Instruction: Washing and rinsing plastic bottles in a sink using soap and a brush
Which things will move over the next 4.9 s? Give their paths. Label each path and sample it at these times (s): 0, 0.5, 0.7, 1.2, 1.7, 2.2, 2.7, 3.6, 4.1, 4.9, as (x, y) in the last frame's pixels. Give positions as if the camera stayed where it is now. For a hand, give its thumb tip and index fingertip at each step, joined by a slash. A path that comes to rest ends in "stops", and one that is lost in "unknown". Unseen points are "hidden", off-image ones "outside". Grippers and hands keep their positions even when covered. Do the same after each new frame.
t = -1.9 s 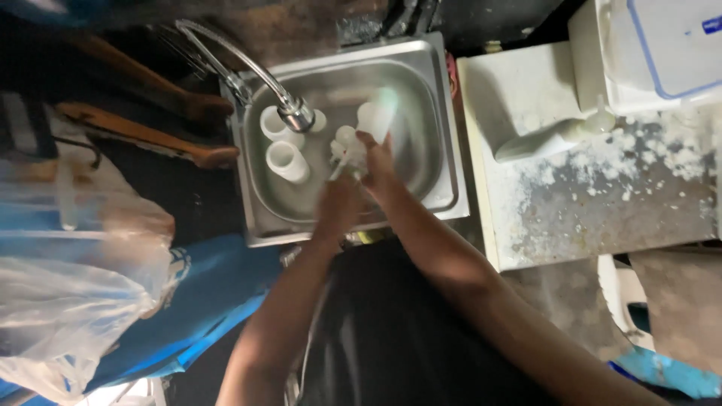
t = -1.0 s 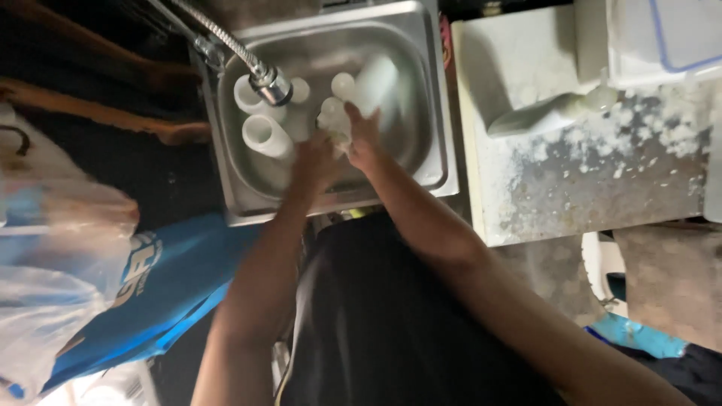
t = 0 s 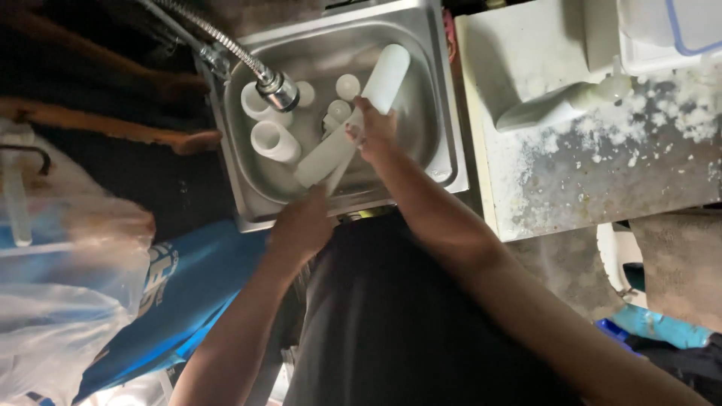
bottle brush with green handle: (336, 176) (350, 175) (343, 184) (343, 174) (349, 141) (355, 150) (359, 163) (360, 178) (359, 164) (350, 147)
white plastic squeeze bottle: (380, 88) (367, 100) (376, 83) (369, 86) (365, 75) (361, 90) (383, 84) (386, 86) (376, 90) (377, 87)
left hand: (337, 202)/(332, 184) (340, 176)/(338, 172) (334, 198)/(343, 211) (336, 205)/(335, 203) (349, 176)/(349, 170) (356, 167)/(361, 171) (352, 202)/(347, 185) (351, 212)/(347, 194) (350, 177)/(354, 201) (350, 179)/(346, 161)
right hand: (356, 93)/(385, 108) (364, 88)/(354, 103) (380, 84)/(362, 101) (363, 97)/(353, 108) (376, 85)/(378, 109) (358, 91)/(350, 110) (363, 86)/(385, 106) (362, 88)/(375, 107) (372, 91)/(355, 112) (359, 110)/(383, 111)

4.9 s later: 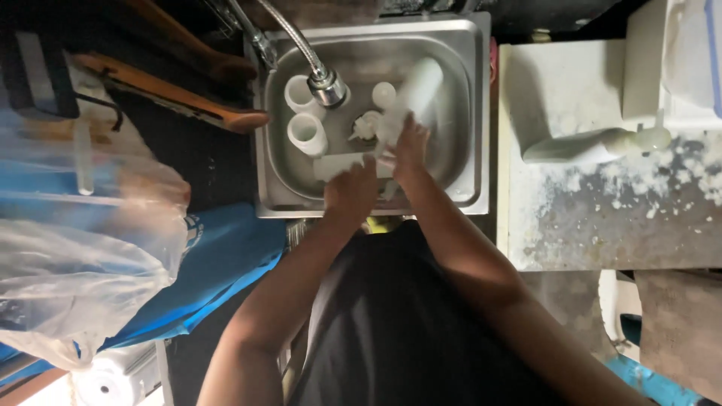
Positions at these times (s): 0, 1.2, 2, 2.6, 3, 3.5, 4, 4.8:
bottle brush with green handle: (378, 153) (382, 169) (373, 156) (384, 148) (373, 137) (380, 138) (377, 149) (376, 143)
left hand: (373, 184)/(372, 166) (371, 198)/(369, 185) (372, 166)/(371, 174) (381, 151)/(381, 152) (372, 144)/(371, 146) (376, 150)/(377, 150) (376, 150)/(374, 158) (369, 155)/(368, 158)
right hand: (391, 119)/(412, 123) (388, 94)/(413, 115) (387, 104)/(377, 120) (386, 107)/(385, 117) (398, 100)/(391, 113) (388, 102)/(385, 114) (393, 105)/(389, 112) (409, 98)/(421, 102)

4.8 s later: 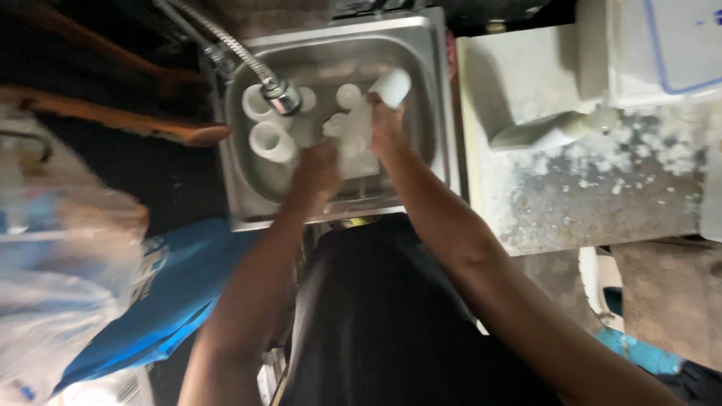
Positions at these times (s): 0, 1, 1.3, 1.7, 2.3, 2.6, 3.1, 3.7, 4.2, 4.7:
bottle brush with green handle: (342, 144) (298, 183) (288, 216) (221, 204) (263, 231) (323, 168) (338, 167) (339, 139) (339, 148) (306, 140)
white plastic squeeze bottle: (376, 107) (358, 109) (351, 116) (375, 146) stops
white plastic squeeze bottle: (272, 142) (272, 142) (272, 142) (272, 142) (317, 126) (368, 104) (376, 119) (361, 94) (364, 95) (354, 84)
left hand: (336, 158)/(335, 161) (270, 226)/(265, 217) (265, 264)/(261, 256) (204, 276)/(190, 245) (225, 308)/(219, 274) (297, 214)/(294, 203) (337, 192)/(329, 191) (328, 156)/(327, 152) (324, 163)/(326, 163) (276, 183)/(281, 172)
right hand: (371, 96)/(385, 99) (362, 81)/(390, 95) (381, 92)/(398, 101) (298, 126)/(293, 157) (308, 123)/(301, 136) (365, 85)/(366, 87) (358, 113)/(377, 119) (350, 100)/(351, 101) (347, 91)/(356, 96) (343, 92)/(347, 97)

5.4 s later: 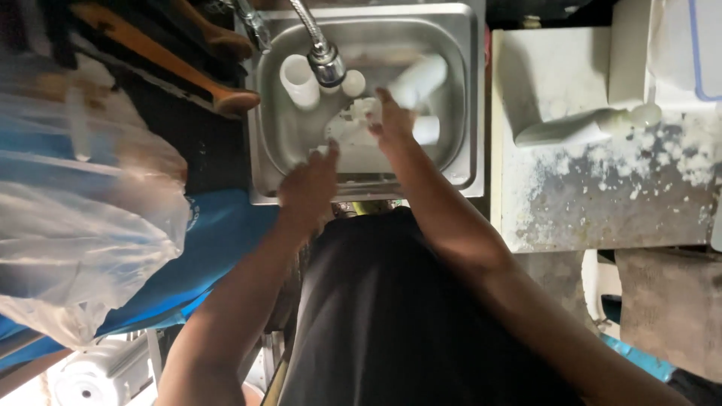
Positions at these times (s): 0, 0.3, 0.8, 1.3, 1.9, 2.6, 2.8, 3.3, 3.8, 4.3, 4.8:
bottle brush with green handle: (347, 135) (346, 149) (354, 157) (363, 154) (364, 155) (373, 149) (366, 153) (378, 138) (374, 149) (359, 147) (364, 135)
white plastic squeeze bottle: (406, 90) (399, 88) (394, 82) (389, 91) (387, 91) (394, 78) (398, 77) (394, 82) (406, 88) (394, 80) (406, 86)
left hand: (330, 178)/(334, 150) (329, 178)/(333, 159) (342, 176)/(341, 161) (351, 177)/(355, 178) (355, 169)/(356, 158) (367, 167)/(372, 190) (359, 173)/(356, 165) (376, 159)/(376, 158) (355, 185)/(357, 162) (355, 175)/(352, 173) (351, 167)/(342, 150)
right hand: (376, 91)/(393, 106) (380, 84)/(370, 96) (403, 85)/(379, 98) (382, 90)/(382, 100) (401, 90)/(372, 105) (390, 82)/(380, 90) (406, 72)/(385, 90) (386, 88)/(373, 104) (398, 83)/(409, 93) (408, 84)/(392, 100) (385, 82)/(400, 97)

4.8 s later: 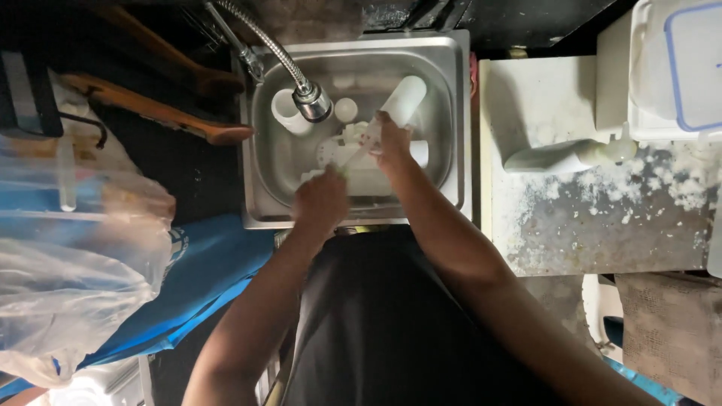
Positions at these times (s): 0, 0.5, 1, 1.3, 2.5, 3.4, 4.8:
bottle brush with green handle: (352, 159) (374, 161) hidden hidden (359, 164) (337, 150) hidden
white plastic squeeze bottle: (396, 111) (398, 113) (415, 101) (401, 102) (388, 107) (367, 100) (346, 126)
left hand: (339, 191)/(331, 174) (372, 174)/(374, 177) (381, 158)/(384, 154) (366, 161)/(364, 142) (361, 168)/(360, 172) (332, 168)/(333, 168) (350, 141)/(354, 140)
right hand: (374, 108)/(390, 120) (377, 115)/(403, 127) (390, 161)/(396, 148) (368, 135)/(380, 109) (362, 116)/(362, 128) (327, 109)/(351, 116) (342, 113)/(331, 109)

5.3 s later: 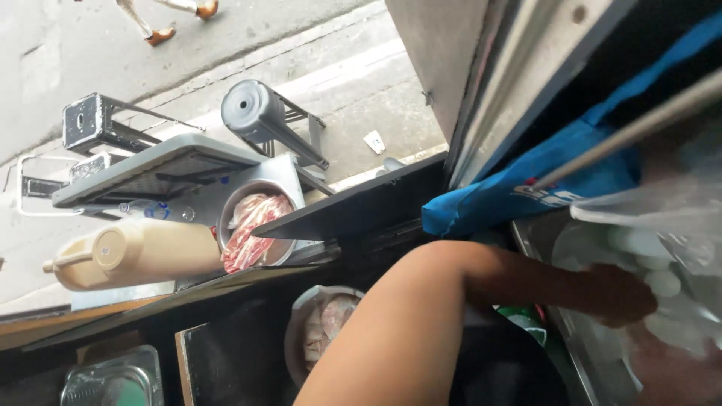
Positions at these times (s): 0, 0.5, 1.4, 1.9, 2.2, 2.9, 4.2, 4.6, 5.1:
bottle brush with green handle: hidden (600, 287) (627, 294) (605, 290) (560, 256) (582, 256) (649, 318) (647, 297) (652, 302)
white plastic squeeze bottle: (669, 307) (666, 296) (693, 316) (689, 338) (685, 331) (672, 330) stops
white plastic squeeze bottle: (645, 231) (645, 231) (645, 231) (645, 231) (645, 231) (635, 234) (687, 325) (692, 320) (685, 331)
left hand: (628, 324)/(631, 319) (570, 294)/(578, 286) (597, 290)/(587, 284) (553, 273)/(551, 268) (518, 247)/(512, 244) (528, 257)/(511, 256) (632, 319)/(632, 307) (634, 296)/(631, 288) (634, 297)/(623, 292)

